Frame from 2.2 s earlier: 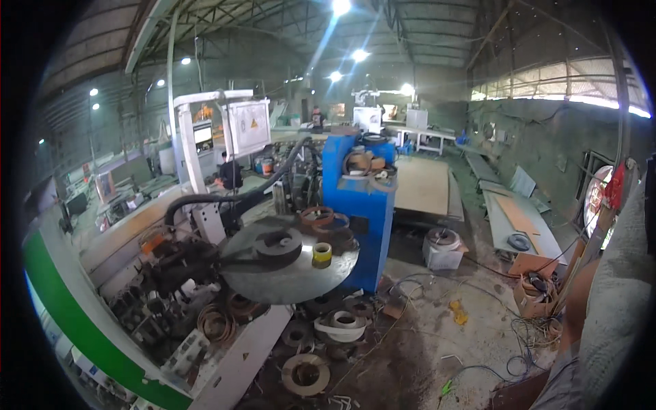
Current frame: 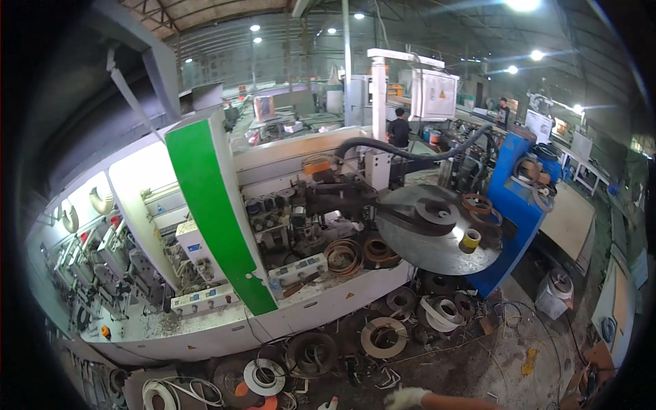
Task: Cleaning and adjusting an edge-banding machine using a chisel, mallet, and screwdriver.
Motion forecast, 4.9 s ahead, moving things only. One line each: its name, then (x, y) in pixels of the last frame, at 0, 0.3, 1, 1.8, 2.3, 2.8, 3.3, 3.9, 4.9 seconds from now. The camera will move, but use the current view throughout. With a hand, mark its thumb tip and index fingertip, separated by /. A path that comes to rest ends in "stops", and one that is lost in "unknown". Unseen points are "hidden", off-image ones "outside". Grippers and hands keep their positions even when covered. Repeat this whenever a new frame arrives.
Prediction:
long black-handled screwdriver: hidden hidden hidden hidden hidden (476, 325) (417, 278) (365, 264) (385, 272)
left hand: (336, 397)/(335, 401) outside (372, 359)/(368, 370) (378, 383)/(376, 379) (337, 384)/(336, 393) (396, 363)/(393, 361) (400, 346)/(394, 335) (344, 272)/(335, 266) (372, 270)/(364, 263)
right hand: outside/(390, 406) outside outside outside/(352, 400) outside (469, 336)/(453, 341) (412, 313)/(406, 321) (385, 303)/(384, 313) (401, 314)/(400, 321)

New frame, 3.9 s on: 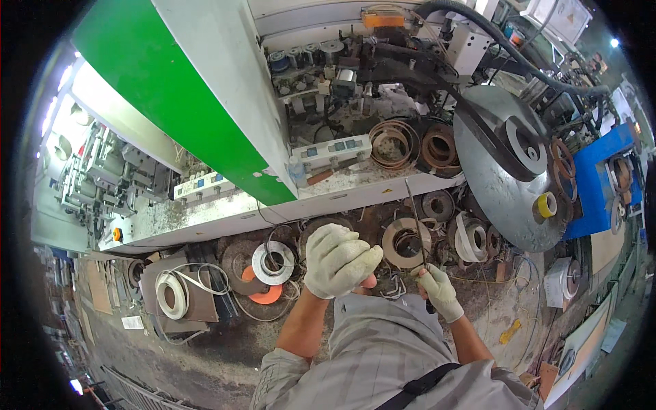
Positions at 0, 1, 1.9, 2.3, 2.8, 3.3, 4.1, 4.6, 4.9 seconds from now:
long black-handled screwdriver: (420, 241) (434, 252) (582, 279) (565, 285) (456, 295) (506, 271) (518, 195) (521, 202) (521, 202)
yellow tape roll: (545, 205) (545, 205) (545, 205) (545, 205) (545, 205) (545, 205) (545, 205) (547, 208) (556, 224)
left hand: (387, 287)/(374, 254) (432, 320)/(423, 276) (468, 310)/(462, 290) (451, 293)/(446, 277) (398, 290)/(400, 282) (405, 290)/(406, 292) (422, 271)/(413, 259) (527, 242)/(514, 223) (558, 236)/(547, 211)
right hand: (421, 269)/(415, 277) (432, 286)/(428, 289) (461, 319)/(487, 307) (457, 317)/(471, 304) (436, 306)/(433, 298) (482, 294)/(489, 280) (515, 210)/(516, 200) (544, 223)/(547, 216) (553, 245)/(555, 236)

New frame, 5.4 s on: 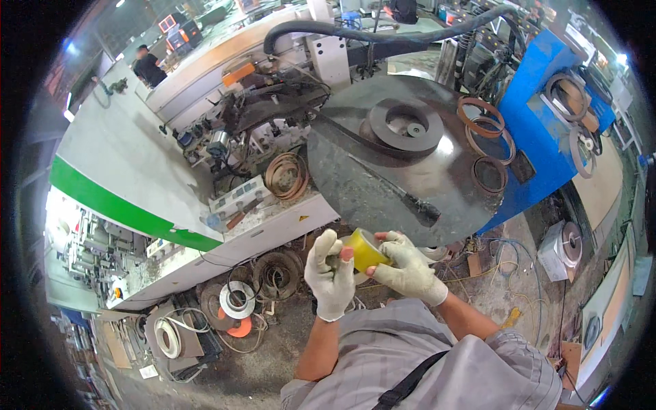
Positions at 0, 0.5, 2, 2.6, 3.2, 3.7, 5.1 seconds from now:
yellow tape roll: (365, 252) (336, 273) (319, 278) (328, 278) (324, 274) (341, 273) (326, 291)
left hand: (350, 252)/(328, 231) (315, 271)/(289, 237) (302, 274)/(288, 263) (309, 276)/(298, 261) (299, 266)/(282, 252) (283, 269)/(269, 257) (312, 304)/(328, 320)
right hand: (370, 268)/(380, 259) (340, 272)/(336, 266) (321, 285)/(318, 258) (325, 279)/(322, 259) (322, 274)/(326, 254) (332, 273)/(339, 259) (341, 292)/(329, 276)

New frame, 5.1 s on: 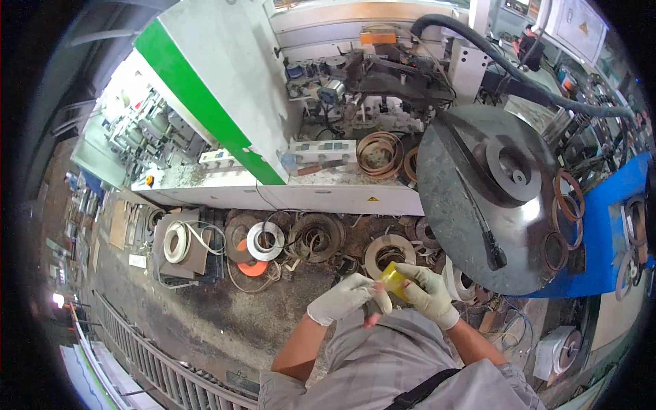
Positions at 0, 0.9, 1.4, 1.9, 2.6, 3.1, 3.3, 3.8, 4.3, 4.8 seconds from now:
yellow tape roll: (399, 283) (385, 284) (341, 346) (336, 251) (360, 248) (404, 322) (418, 312) (465, 328) (525, 361) (580, 386)
left hand: (382, 290)/(384, 310) (375, 292)/(377, 307) (326, 370)/(319, 371) (287, 310)/(282, 306) (334, 270)/(344, 250) (333, 322)/(356, 320) (356, 372)/(393, 380) (362, 301)/(392, 302) outside outside
right hand: (403, 289)/(400, 269) (457, 409)/(434, 401) (354, 339)/(323, 347) (346, 290)/(335, 280) (340, 264)/(318, 211) (379, 324)/(355, 319) (423, 362)/(418, 344) (444, 312)/(433, 315) outside outside

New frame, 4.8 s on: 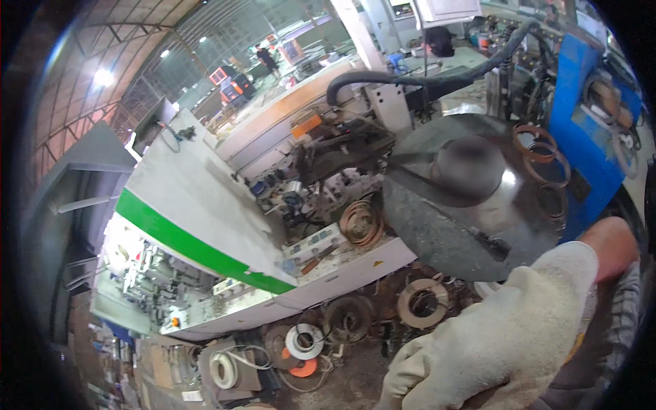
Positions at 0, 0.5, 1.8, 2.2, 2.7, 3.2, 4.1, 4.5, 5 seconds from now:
long black-handled screwdriver: (468, 230) (468, 230) (468, 230) (468, 230) (468, 230) (468, 230) (463, 246) (370, 192) (331, 158)
yellow tape roll: (577, 343) hidden (494, 326) (512, 270) (512, 244) (511, 222) (515, 219) stops
left hand: outside outside (361, 374)/(359, 360) (367, 316)/(365, 317) (372, 351)/(376, 346) (358, 371)/(362, 364) (304, 335)/(305, 330) (270, 283)/(271, 276) (238, 137)/(232, 131)
right hand: outside outside (495, 296)/(488, 303) (511, 245)/(508, 247) (499, 224)/(503, 219) (501, 220)/(507, 184) (481, 255)/(484, 248) (394, 225)/(397, 218) (358, 186)/(357, 173)

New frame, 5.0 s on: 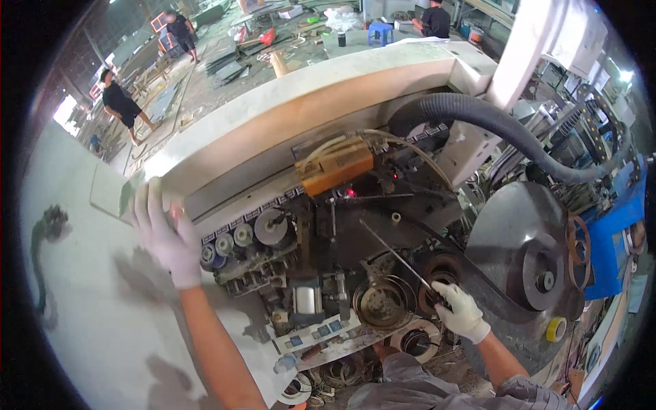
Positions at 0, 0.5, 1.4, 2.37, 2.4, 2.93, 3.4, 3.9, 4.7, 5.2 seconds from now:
long black-handled screwdriver: (408, 266) (386, 273) (407, 294) outside outside outside outside (458, 400) outside outside
left hand: (174, 206)/(154, 180) (176, 170)/(160, 152) (177, 167)/(161, 150) outside outside outside outside outside outside outside
right hand: (439, 308)/(438, 286) (418, 313)/(418, 295) (427, 337)/(430, 318) outside outside outside outside (476, 405)/(475, 395) outside outside

